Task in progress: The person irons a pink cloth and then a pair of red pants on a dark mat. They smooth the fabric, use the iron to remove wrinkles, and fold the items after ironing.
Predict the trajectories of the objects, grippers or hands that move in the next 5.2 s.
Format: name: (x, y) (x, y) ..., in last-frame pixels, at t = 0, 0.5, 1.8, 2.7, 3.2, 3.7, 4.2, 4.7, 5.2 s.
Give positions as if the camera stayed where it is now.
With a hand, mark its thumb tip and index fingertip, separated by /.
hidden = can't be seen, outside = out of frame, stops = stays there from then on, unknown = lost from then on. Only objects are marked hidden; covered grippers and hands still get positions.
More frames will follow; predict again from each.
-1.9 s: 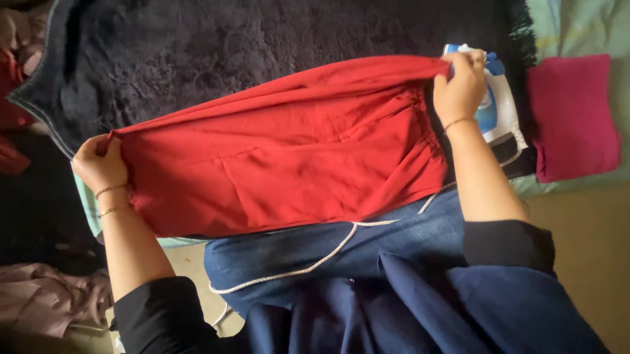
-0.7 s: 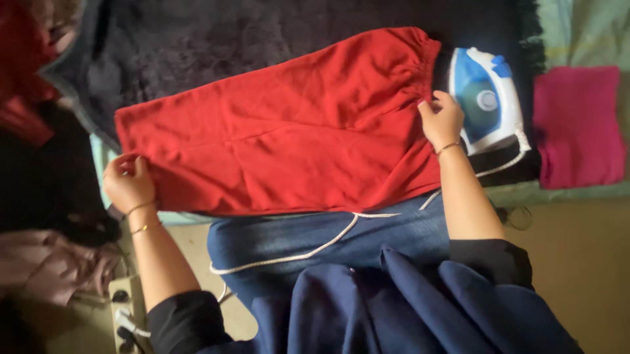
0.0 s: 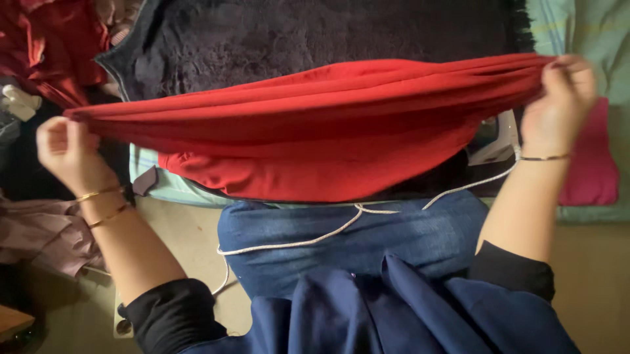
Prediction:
red pants: (320, 123) (317, 153) (293, 38) (336, 112) (310, 105) (310, 60) (295, 41) (410, 19) (301, 114)
left hand: (76, 120)/(69, 124) (151, 68)/(131, 50) outside outside unknown
right hand: (552, 64)/(565, 57) (447, 94)/(460, 63) outside (475, 19)/(456, 3) (317, 173)/(309, 176) (483, 42)/(444, 21) (526, 58)/(571, 12) outside (289, 202)/(284, 199)

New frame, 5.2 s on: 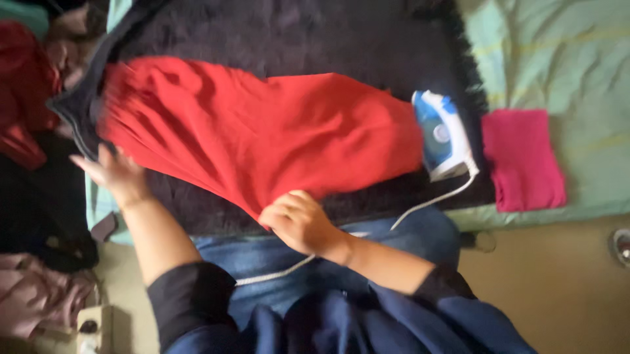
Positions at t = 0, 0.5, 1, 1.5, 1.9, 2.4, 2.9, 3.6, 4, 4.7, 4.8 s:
red pants: (271, 133) (266, 125) (273, 122) (272, 125) (263, 122) (264, 124) (260, 123) (261, 126) (262, 126) (268, 127) (266, 129)
left hand: (81, 153)/(110, 150) (240, 189)/(217, 181) (243, 180)/(240, 180) (246, 183)/(238, 184) (248, 195)/(244, 189) (235, 195)/(235, 187) (233, 191)/(232, 186) (238, 195)/(237, 188) (246, 198)/(248, 194) (252, 201)/(250, 196) (255, 202)/(254, 196)
right hand: (265, 221)/(260, 219) (374, 169)/(387, 157) (402, 145)/(403, 146) (396, 69)/(400, 58) (386, 138)/(386, 130) (382, 146)/(391, 146) (376, 148)/(377, 135) (377, 149)/(384, 155) (394, 156)/(399, 152) (402, 162)/(405, 164) (408, 164)/(411, 165)

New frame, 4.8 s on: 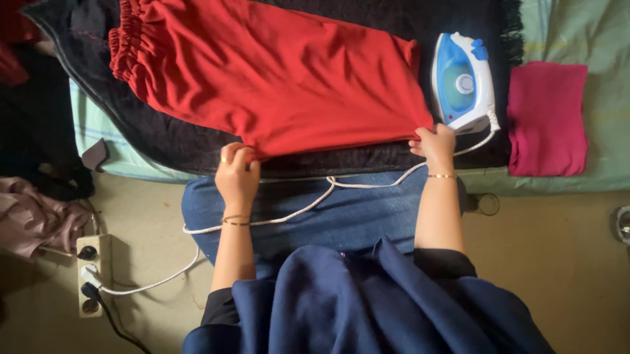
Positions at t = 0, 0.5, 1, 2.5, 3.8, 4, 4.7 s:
red pants: (268, 77) (273, 81) (280, 82) (273, 86) (180, 11) outside (255, 41)
left hand: (253, 159)/(252, 153) (260, 173)/(257, 170) (150, 59)/(117, 54) (126, 76)/(103, 90) outside outside (58, 63)/(48, 54)
right hand: (419, 128)/(421, 129) (425, 126)/(436, 123) (426, 125)/(437, 123) (259, 185)/(255, 164) (432, 18)/(425, 5) (439, 6)/outside (326, 129)/(322, 125)

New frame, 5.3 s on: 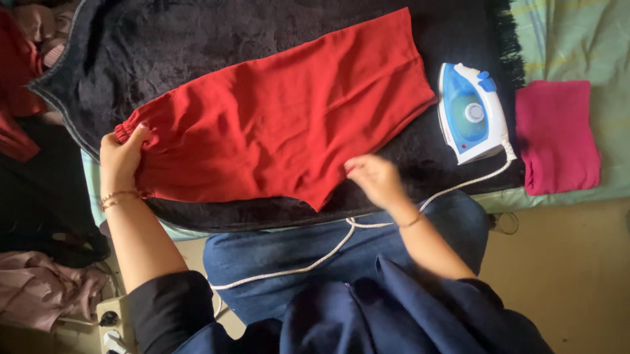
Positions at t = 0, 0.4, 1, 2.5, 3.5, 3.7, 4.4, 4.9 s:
red pants: (281, 123) (279, 121) (287, 123) (269, 101) (274, 111) (275, 111) (275, 118) (275, 118)
blue and white iron: (472, 112) (472, 112) (472, 112) (287, 143) (294, 175) (318, 175) (365, 127) (339, 138)
left hand: (140, 130)/(127, 133) (136, 129)/(80, 115) (325, 206)/(326, 194) (154, 160)/(139, 158) (157, 173)/(139, 168) (157, 176)/(138, 170) (309, 201)/(307, 189) (312, 206)/(316, 196)
right hand: (351, 171)/(348, 165) (411, 120)/(417, 107) (414, 110)/(420, 100) (296, 140)/(302, 120) (283, 178)/(296, 158) (311, 174)/(328, 159) (367, 124)/(379, 110) (334, 140)/(348, 122)

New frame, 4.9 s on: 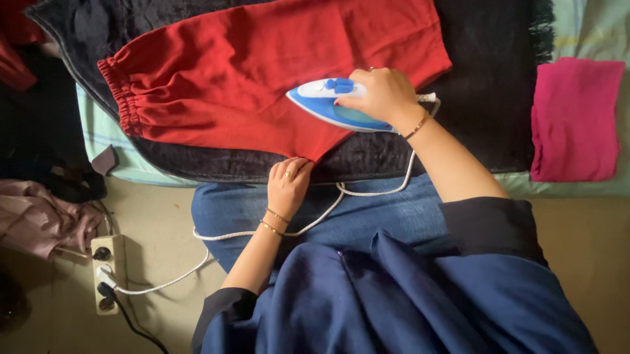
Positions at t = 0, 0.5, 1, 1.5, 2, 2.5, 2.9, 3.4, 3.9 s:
blue and white iron: (345, 104) (388, 89) (410, 82) (309, 130) (414, 86) (415, 75) (320, 109) (328, 48) (324, 82)
left hand: (309, 173)/(313, 162) (310, 172)/(313, 163) (275, 136)/(274, 126) (175, 104)/(148, 91) (175, 101)/(148, 87) (322, 171)/(318, 147) (325, 185)/(324, 161) (327, 185)/(324, 162) (336, 155)/(343, 129)
right hand: (338, 105)/(356, 87) (386, 84)/(406, 69) (407, 78)/(425, 63) (306, 141)/(315, 116) (413, 81)/(431, 69) (421, 72)/(438, 59) (317, 116)/(330, 89) (323, 45)/(345, 30) (321, 84)/(343, 65)

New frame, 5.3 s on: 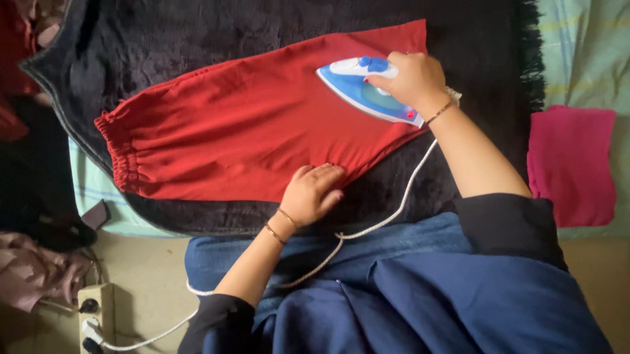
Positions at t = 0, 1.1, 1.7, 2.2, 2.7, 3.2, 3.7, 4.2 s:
blue and white iron: (374, 88) (431, 67) (352, 149) (443, 104) (398, 117) (232, 145) (202, 144) (206, 143)
left hand: (340, 195)/(342, 170) (281, 114)/(254, 89) (325, 220)/(324, 192) (325, 219)/(323, 193) (307, 207)/(312, 198) (124, 158)/(117, 140) (132, 161)/(118, 141) (130, 158)/(116, 138)
right hand: (369, 81)/(391, 67) (434, 41)/(455, 54) (345, 146)/(368, 135) (447, 86)/(467, 93) (403, 113)/(423, 100) (225, 149)/(243, 125) (191, 145)/(214, 124) (199, 149)/(219, 125)

